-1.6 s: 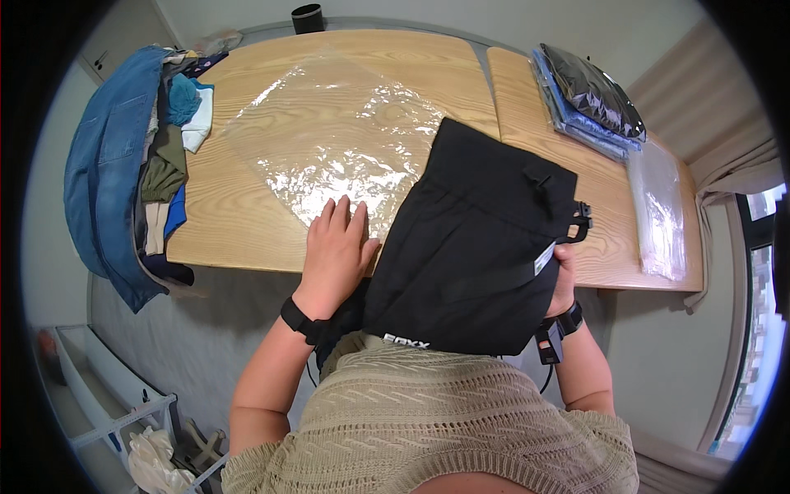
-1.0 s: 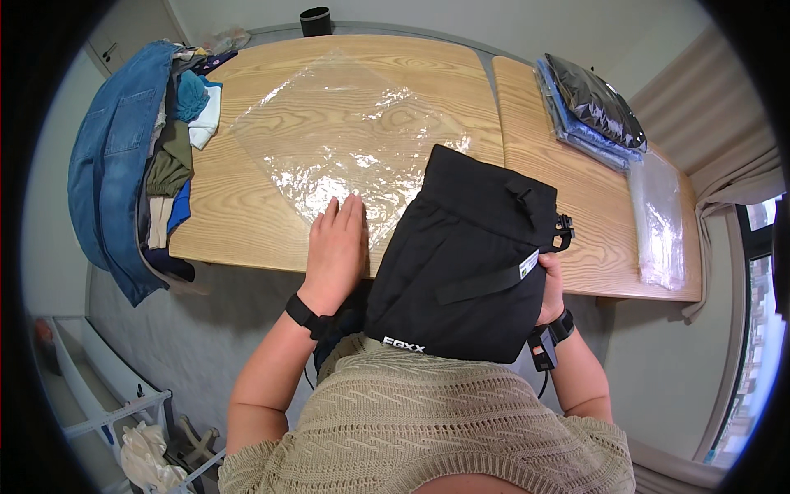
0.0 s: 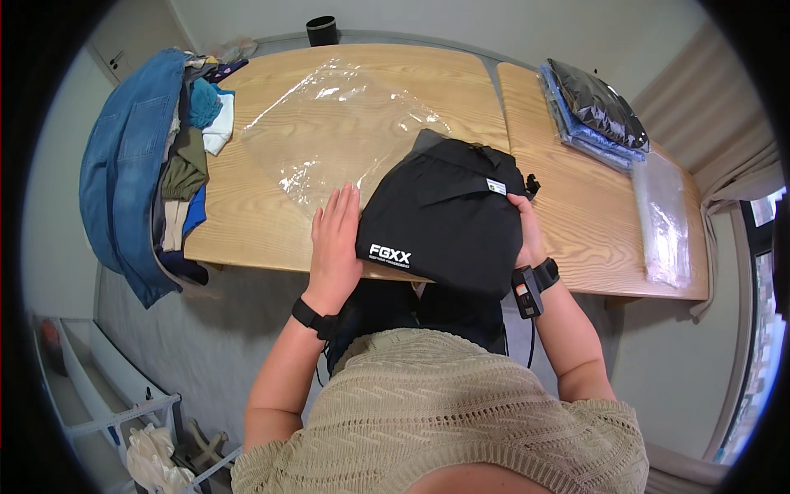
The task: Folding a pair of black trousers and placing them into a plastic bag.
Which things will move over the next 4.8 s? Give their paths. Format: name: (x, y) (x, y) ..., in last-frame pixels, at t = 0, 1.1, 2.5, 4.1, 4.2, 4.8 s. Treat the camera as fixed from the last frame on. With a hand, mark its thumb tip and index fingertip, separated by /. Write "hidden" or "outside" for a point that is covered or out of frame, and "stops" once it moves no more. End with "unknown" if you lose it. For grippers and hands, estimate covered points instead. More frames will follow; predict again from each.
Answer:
folded black trousers: (442, 215) (446, 208) (448, 201) (390, 200) (389, 202) (351, 174)
clear plastic bag: (346, 143) (352, 148) (340, 142) (332, 143) (331, 144) (329, 149)
left hand: (348, 244)/(356, 191) (345, 239)/(353, 188) (359, 231)/(361, 212) (426, 254)/(426, 240) (427, 254)/(427, 241) (429, 250)/(415, 237)
right hand: (507, 192)/(480, 197) (486, 215)/(468, 217) (488, 205)/(470, 204) (423, 221)/(400, 217) (421, 224)/(398, 219) (379, 197)/(361, 199)

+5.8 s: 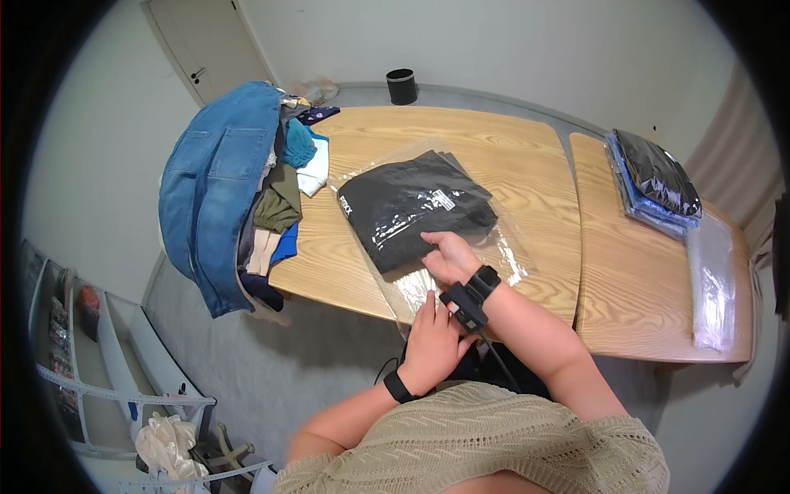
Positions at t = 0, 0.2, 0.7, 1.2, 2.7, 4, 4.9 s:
folded black trousers: (413, 207) (407, 194) (459, 192) (468, 208) (468, 208) (472, 217) (472, 215)
clear plastic bag: (422, 227) (426, 221) (466, 230) (470, 244) (488, 269) (491, 259) (491, 261)
left hand: (469, 337)/(458, 308) (471, 337)/(456, 307) (462, 353)/(466, 320) (385, 318)/(384, 316) (427, 331)/(450, 313) (449, 310)/(454, 305) (448, 313)/(452, 306)
right hand: (420, 230)/(411, 228) (414, 215)/(409, 205) (457, 219)/(454, 219) (545, 293)/(537, 306) (482, 378)/(476, 366) (505, 258)/(512, 251) (440, 260)/(432, 245)

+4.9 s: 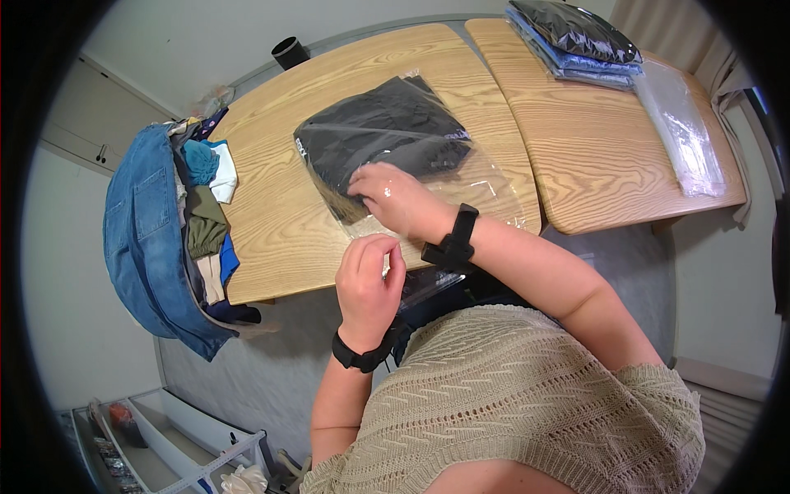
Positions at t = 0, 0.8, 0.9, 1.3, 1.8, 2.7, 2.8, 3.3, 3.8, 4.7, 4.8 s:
folded black trousers: (380, 141) (379, 141) (377, 141) (380, 143) (380, 140) (380, 140) (380, 139) (402, 148) (395, 71) (425, 160) (425, 147)
clear plastic bag: (405, 179) (400, 176) (399, 177) (399, 177) (401, 175) (408, 184) (406, 182) (384, 103) (382, 34) (411, 103) (411, 90)
left hand: (393, 253)/(391, 245) (386, 251)/(386, 246) (385, 252)/(385, 247) (388, 248)/(388, 244) (382, 264)/(381, 258) (345, 258)/(357, 229) (339, 248)/(347, 225) (207, 119)/(240, 123) (197, 84)/(239, 79) (212, 108)/(252, 90) (207, 106)/(251, 86)
right hand: (367, 201)/(352, 190) (374, 211)/(364, 191) (391, 208)/(384, 188) (395, 149)/(392, 142) (393, 210)/(368, 183) (505, 176)/(471, 164) (502, 172)/(476, 159) (530, 6)/(502, 24) outside/(527, 8) (568, 21)/(529, 23) (582, 19)/(537, 18)

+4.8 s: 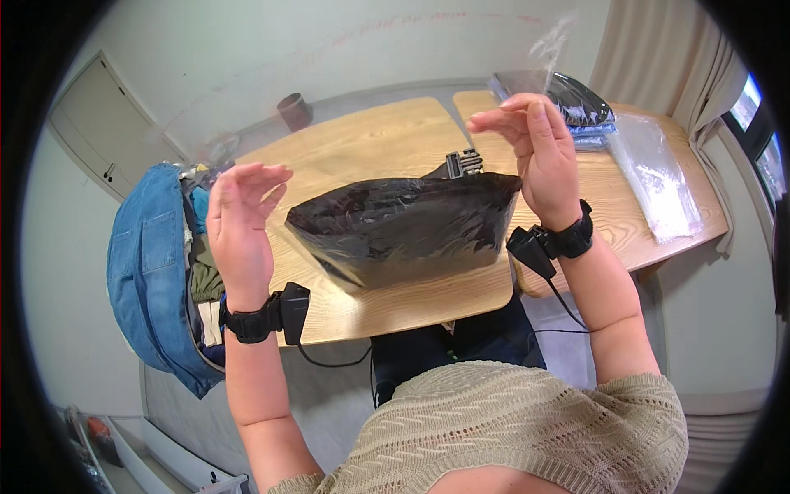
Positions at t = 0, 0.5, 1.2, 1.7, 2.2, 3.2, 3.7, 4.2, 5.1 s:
folded black trousers: (402, 230) (403, 224) (406, 224) (409, 219) (409, 188) (424, 247) stops
clear plastic bag: (393, 179) (395, 191) (395, 181) (399, 177) (406, 178) (426, 247) stops
left hand: (227, 179)/(263, 166) (249, 176)/(284, 165) (244, 175)/(276, 160) (263, 166)/(296, 174) (291, 206)/(311, 210) (345, 285)/(357, 300) (348, 284)/(356, 301) (349, 284)/(357, 301) (419, 280)/(405, 238)
right hand: (536, 106)/(498, 110) (480, 153)/(467, 137) (499, 123)/(484, 128) (495, 106)/(476, 119) (511, 156)/(497, 169) (511, 241)/(508, 254) (505, 233)/(508, 245) (447, 267)/(449, 243) (432, 272)/(426, 237)

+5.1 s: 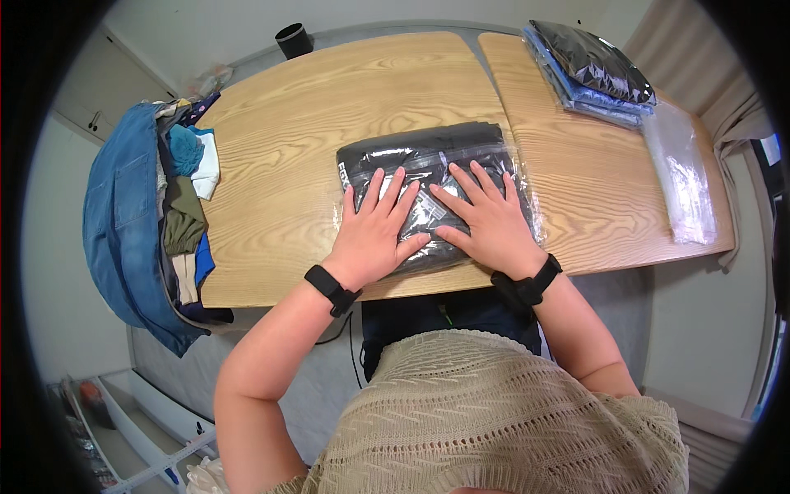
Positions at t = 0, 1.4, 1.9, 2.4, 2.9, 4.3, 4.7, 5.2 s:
folded black trousers: (430, 198) (430, 198) (430, 198) (435, 193) (438, 188) (431, 218) stops
clear plastic bag: (433, 199) (433, 199) (433, 199) (436, 193) (440, 189) (429, 219) stops
left hand: (424, 237)/(412, 185) (408, 254)/(410, 205) (366, 212)/(388, 183) (376, 277)/(385, 246) (313, 201)/(329, 187) (343, 224)/(337, 212) (414, 257)/(415, 199) (421, 272)/(425, 217)
right hand: (440, 230)/(438, 188) (456, 231)/(449, 199) (524, 205)/(501, 163) (529, 240)/(520, 222) (539, 239)/(549, 167) (502, 199)/(505, 192) (460, 235)/(454, 192) (451, 248)/(446, 206)

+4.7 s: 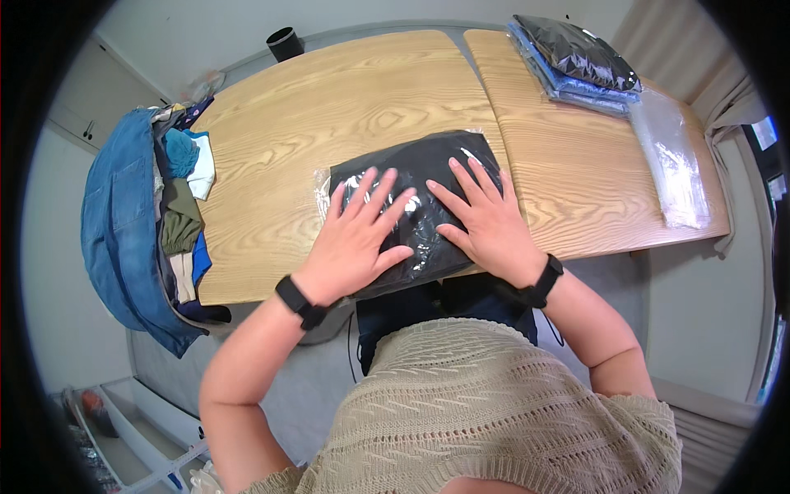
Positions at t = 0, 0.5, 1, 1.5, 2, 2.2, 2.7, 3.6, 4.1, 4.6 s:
folded black trousers: (420, 212) (420, 212) (420, 212) (420, 212) (421, 191) (417, 184) (423, 187) (585, 38) stops
clear plastic bag: (417, 212) (417, 212) (417, 212) (417, 212) (418, 191) (415, 184) (421, 188) (585, 38) stops
left hand: (403, 247)/(402, 191) (412, 263)/(414, 209) (410, 261)/(416, 206) (311, 214)/(316, 218) (348, 215)/(343, 207) (345, 205)/(345, 197) (345, 217)/(353, 217) (335, 242)/(309, 219) stops
right hand: (447, 224)/(440, 183) (440, 238)/(433, 197) (440, 240)/(435, 194) (463, 273)/(446, 243) (472, 235)/(483, 223) (455, 232)/(458, 251) (458, 193)/(441, 186) (607, 40)/(602, 40) (605, 58)/(600, 64) (610, 68)/(614, 59)

